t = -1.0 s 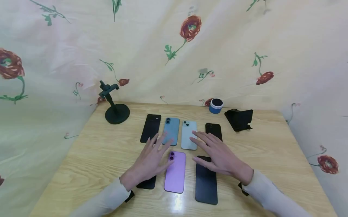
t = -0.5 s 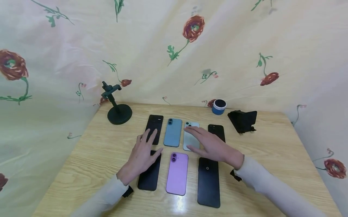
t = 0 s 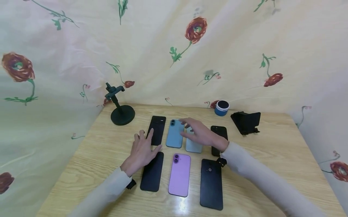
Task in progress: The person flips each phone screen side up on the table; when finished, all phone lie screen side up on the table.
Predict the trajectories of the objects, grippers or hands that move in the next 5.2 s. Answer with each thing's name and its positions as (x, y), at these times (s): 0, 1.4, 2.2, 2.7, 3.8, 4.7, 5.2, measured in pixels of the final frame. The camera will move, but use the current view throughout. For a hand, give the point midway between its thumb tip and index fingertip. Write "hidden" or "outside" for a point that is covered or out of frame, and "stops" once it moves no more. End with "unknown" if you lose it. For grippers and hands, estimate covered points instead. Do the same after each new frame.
left hand: (163, 136) (165, 137) (165, 135) (165, 135) (163, 133) (163, 131) (163, 129)
right hand: (185, 127) (168, 120) (167, 119) (169, 119) (168, 117) (168, 115) (166, 118)

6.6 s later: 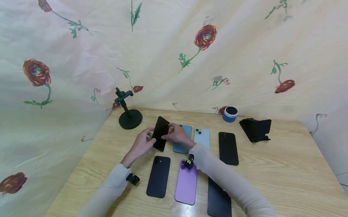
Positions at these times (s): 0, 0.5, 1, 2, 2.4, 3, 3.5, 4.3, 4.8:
left hand: (160, 133) (159, 136) (159, 138) (160, 137) (163, 135) (174, 136) (182, 137) (192, 144) (193, 145)
right hand: (171, 131) (172, 132) (172, 132) (174, 129) (177, 127) (188, 128) (193, 130) (198, 130) (198, 131)

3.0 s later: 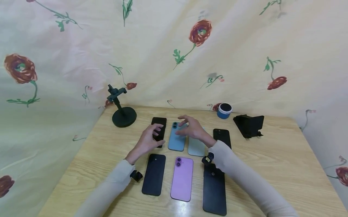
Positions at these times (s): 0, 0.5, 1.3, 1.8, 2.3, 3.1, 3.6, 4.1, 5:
left hand: (169, 134) (177, 135) (187, 141) (188, 142) (189, 143) (189, 143) (188, 143) (188, 140) (186, 136)
right hand: (183, 125) (188, 127) (193, 127) (193, 128) (192, 128) (192, 127) (192, 127) (191, 125) (190, 122)

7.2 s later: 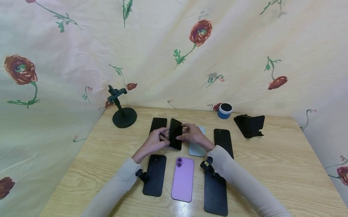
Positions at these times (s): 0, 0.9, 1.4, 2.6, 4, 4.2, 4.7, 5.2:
left hand: (175, 135) (175, 138) (175, 138) (191, 139) (207, 147) stops
right hand: (185, 131) (188, 131) (188, 131) (200, 131) (211, 129) stops

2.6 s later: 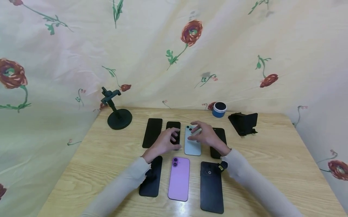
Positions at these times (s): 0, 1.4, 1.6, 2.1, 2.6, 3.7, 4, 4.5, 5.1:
left hand: (186, 138) (203, 146) (204, 147) (205, 148) (204, 147) (205, 146) (205, 145) (207, 142) (205, 140)
right hand: (195, 130) (206, 128) (205, 128) (204, 128) (204, 128) (205, 127) (205, 127) (207, 125) (208, 124)

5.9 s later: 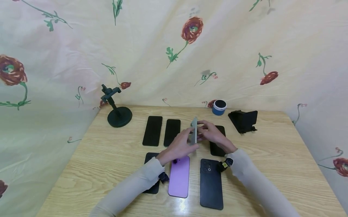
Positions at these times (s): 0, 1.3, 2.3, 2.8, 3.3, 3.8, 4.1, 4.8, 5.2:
left hand: (202, 135) (191, 136) (191, 139) (193, 141) (193, 139) (198, 139) (206, 140) (223, 146) (227, 149)
right hand: (202, 126) (200, 131) (203, 132) (204, 133) (204, 134) (210, 133) (215, 132) (226, 131) (228, 131)

